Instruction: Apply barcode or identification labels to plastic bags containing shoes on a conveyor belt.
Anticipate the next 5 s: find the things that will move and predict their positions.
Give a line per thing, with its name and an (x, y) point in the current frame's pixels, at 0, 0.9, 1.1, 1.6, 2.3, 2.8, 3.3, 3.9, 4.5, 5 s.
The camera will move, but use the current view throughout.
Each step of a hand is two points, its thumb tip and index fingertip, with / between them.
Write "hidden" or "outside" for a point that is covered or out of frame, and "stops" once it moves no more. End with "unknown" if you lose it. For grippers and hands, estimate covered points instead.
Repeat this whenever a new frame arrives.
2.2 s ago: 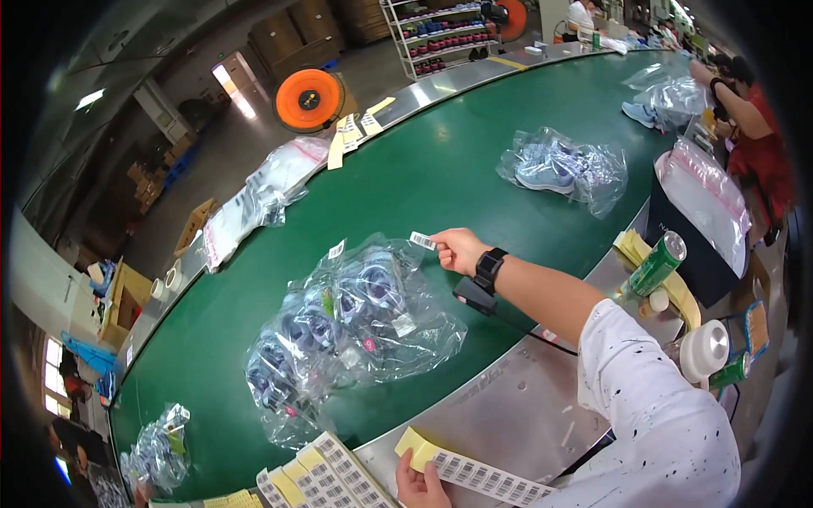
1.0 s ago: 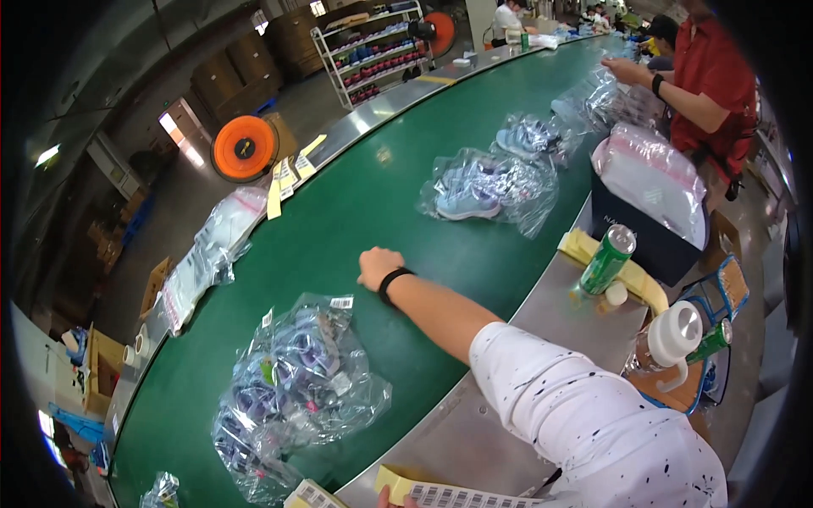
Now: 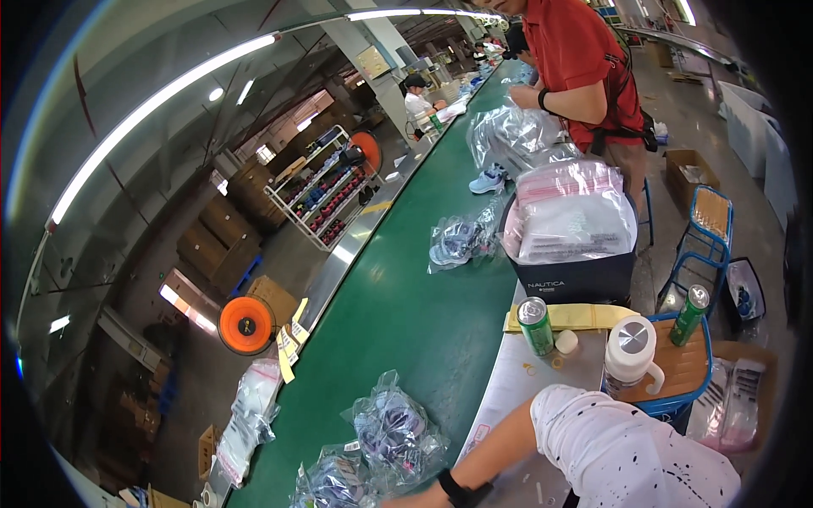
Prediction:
barcode label strip with yellow backing: (426, 503) outside outside outside outside outside outside outside outside outside
clear bag of blue shoes: (394, 432) (394, 432) (394, 432) (394, 458) (395, 450) (395, 459) (383, 476) stops
clear bag of blue shoes: (464, 239) (464, 239) (464, 239) (464, 239) (464, 239) (464, 239) (464, 239) (455, 290) (400, 427) (400, 427)
white barcode sticker: hidden hidden outside (340, 404) (331, 403) (343, 410) (336, 444) stops
right hand: outside outside outside (362, 412)/(369, 390) (362, 375)/(359, 367) (362, 394)/(364, 395) (388, 367)/(382, 353) (446, 315)/(444, 316) outside outside

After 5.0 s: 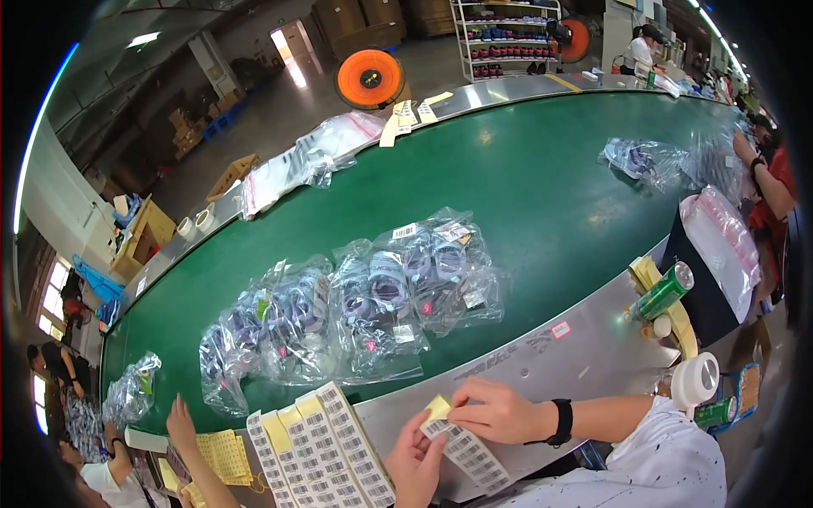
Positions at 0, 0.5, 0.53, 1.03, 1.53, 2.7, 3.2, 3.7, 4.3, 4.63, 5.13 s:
barcode label strip with yellow backing: (466, 451) (484, 428) (483, 429) (472, 440) (481, 437) (490, 434) (499, 429) (472, 436) (482, 453) (489, 451) (486, 445)
clear bag of blue shoes: (451, 271) (451, 271) (451, 271) (436, 277) (437, 272) (420, 289) stops
clear bag of blue shoes with green tag: (642, 163) (642, 163) (642, 163) (642, 163) (642, 163) hidden hidden (496, 260) stops
white barcode sticker: hidden (494, 185) (487, 187) (465, 197) (457, 212) (458, 227) (458, 227) (458, 227) (458, 227) hidden hidden
left hand: (442, 434)/(427, 411) (461, 410)/(443, 392) (458, 411)/(439, 393) (442, 427)/(421, 411) (443, 424)/(429, 409) (477, 438)/(468, 426) (478, 413)/(473, 400) (444, 421)/(445, 410) (472, 433)/(466, 416) (476, 430)/(472, 416) (453, 422)/(450, 414)
right hand: (457, 423)/(455, 417) (503, 203)/(506, 187) (494, 204)/(497, 189) (473, 218)/(473, 200) (463, 208)/(468, 206) unknown

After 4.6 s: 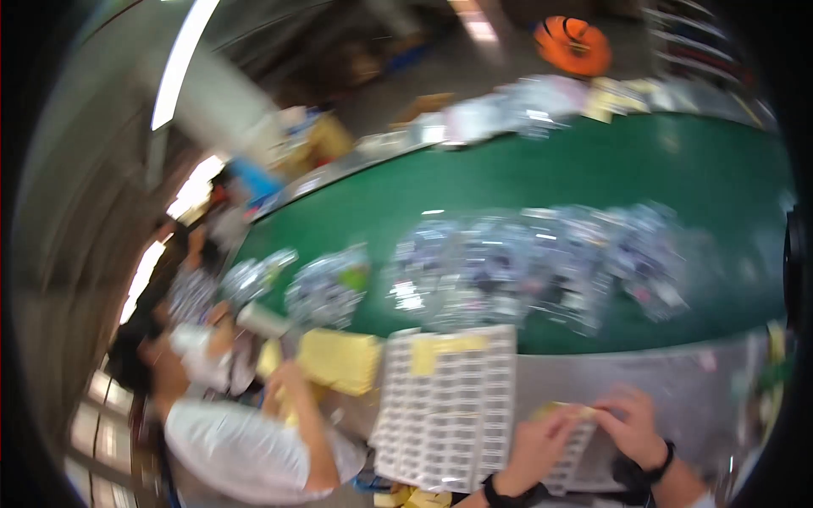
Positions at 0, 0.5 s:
left hand: (571, 420)/(573, 405) (557, 403)/(556, 394)

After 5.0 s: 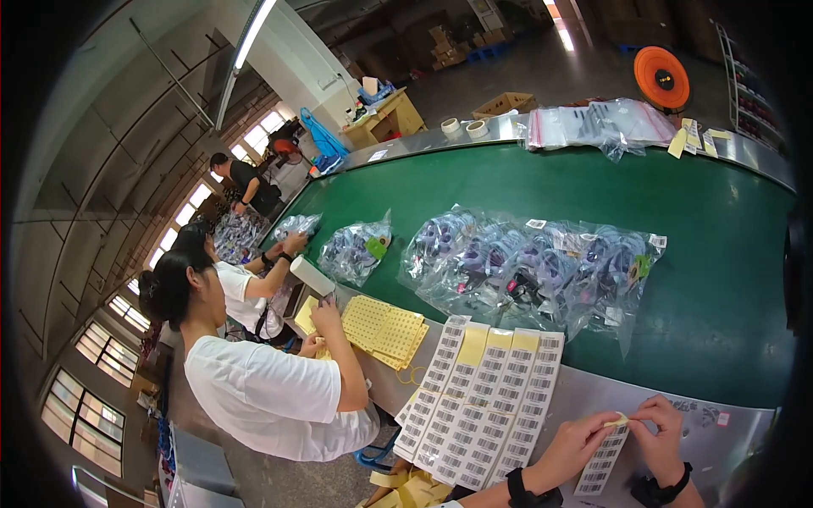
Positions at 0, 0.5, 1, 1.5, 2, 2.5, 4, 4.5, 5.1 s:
barcode label strip with yellow backing: (602, 457) (603, 447) (601, 450) (600, 441) (619, 453) (607, 451) (608, 465) (608, 458) (655, 333)
clear bag of blue shoes with green tag: hidden hidden hidden (786, 299) (732, 298) (669, 294) (645, 305) (645, 294) (642, 269)
white barcode sticker: hidden hidden (783, 232) (766, 231) (745, 231) (696, 229) (699, 261) (650, 228) (650, 228)
left hand: (609, 429)/(615, 413) (604, 429)/(604, 398) (593, 440)/(592, 415) (588, 454)/(591, 430) (617, 446)/(619, 421) (603, 439)/(605, 413) (599, 448)/(608, 424) (599, 437)/(603, 422) (652, 305)/(650, 289)
right hand: (632, 425)/(636, 421) (631, 420)/(635, 417) (765, 272)/(778, 244) unknown

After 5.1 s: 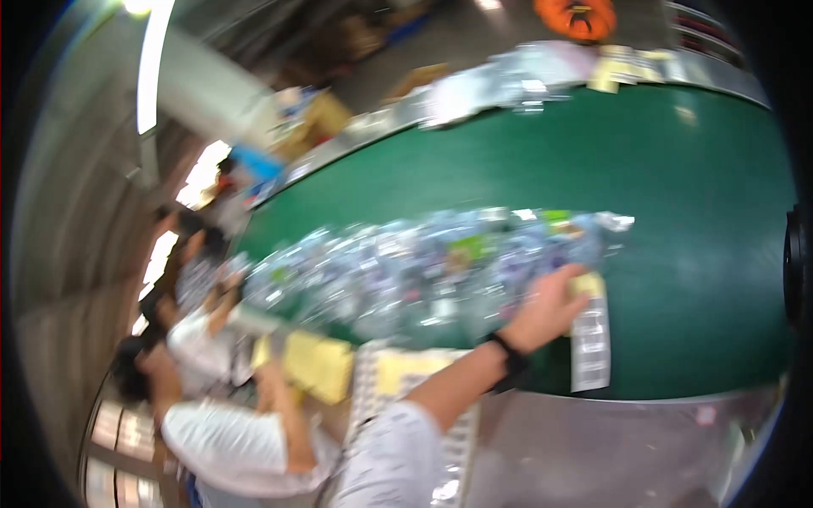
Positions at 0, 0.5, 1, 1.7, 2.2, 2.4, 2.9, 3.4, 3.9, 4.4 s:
barcode label strip with yellow backing: (589, 335) (575, 384) (511, 477) (543, 485) (567, 449) (557, 464) (544, 475) (542, 472) (543, 471) (558, 469)
clear bag of blue shoes with green tag: (553, 260) (488, 256) stops
clear bag of blue shoes: (788, 279) (749, 279) (620, 313) (620, 313) (620, 313) (620, 313) (606, 283) (594, 281) (584, 280) (543, 250)
white barcode sticker: hidden hidden hidden hidden hidden (711, 247) (670, 202) (653, 222) (642, 227) (552, 189)
left hand: (579, 301)/(576, 276) (567, 349)/(574, 318) (504, 461)/(513, 440) (545, 472)/(552, 459) (550, 450)/(551, 417) (549, 452)/(550, 423) (538, 452)/(541, 433) (532, 452)/(536, 431) (535, 451)/(538, 432) (552, 450)/(553, 425)

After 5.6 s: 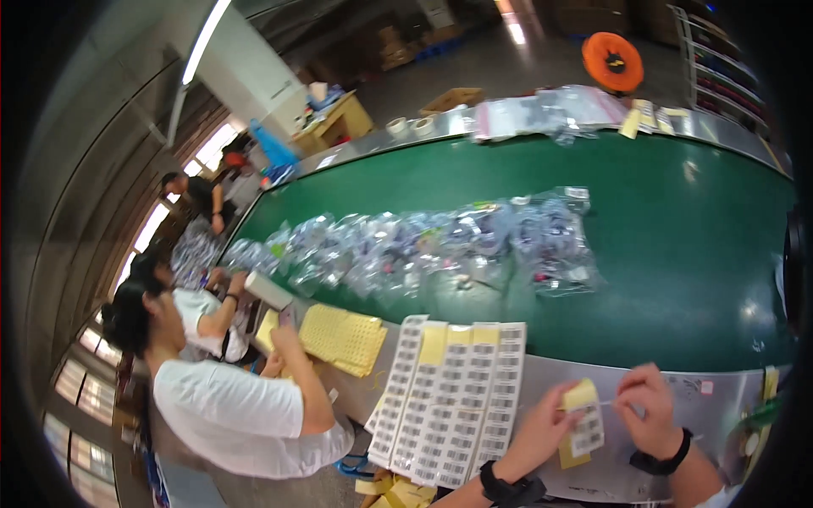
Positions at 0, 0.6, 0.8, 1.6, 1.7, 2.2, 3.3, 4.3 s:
barcode label strip with yellow backing: (582, 422) (561, 417) (554, 411) (557, 445) (559, 446) (553, 449) (578, 434) (569, 441)
clear bag of blue shoes: hidden (789, 281) (784, 280) (668, 267) (662, 263) (622, 268) stops
white barcode sticker: (607, 404) (782, 244) (779, 249) (720, 224) (710, 228) (708, 226) (653, 292) (653, 292)
left hand: (576, 413)/(572, 383) (542, 430)/(540, 417) (539, 431)/(536, 417) (556, 427)/(555, 415) (556, 429)/(555, 417) (548, 434)/(546, 422) (576, 413)/(584, 400) (573, 427)/(576, 412)
right hand: (620, 399)/(623, 395) (773, 272)/(775, 256) (773, 282)/(777, 263) (689, 245)/(701, 233) (673, 251)/(691, 237) (684, 251)/(690, 239) (620, 404)/(622, 411) (593, 424)/(595, 419)

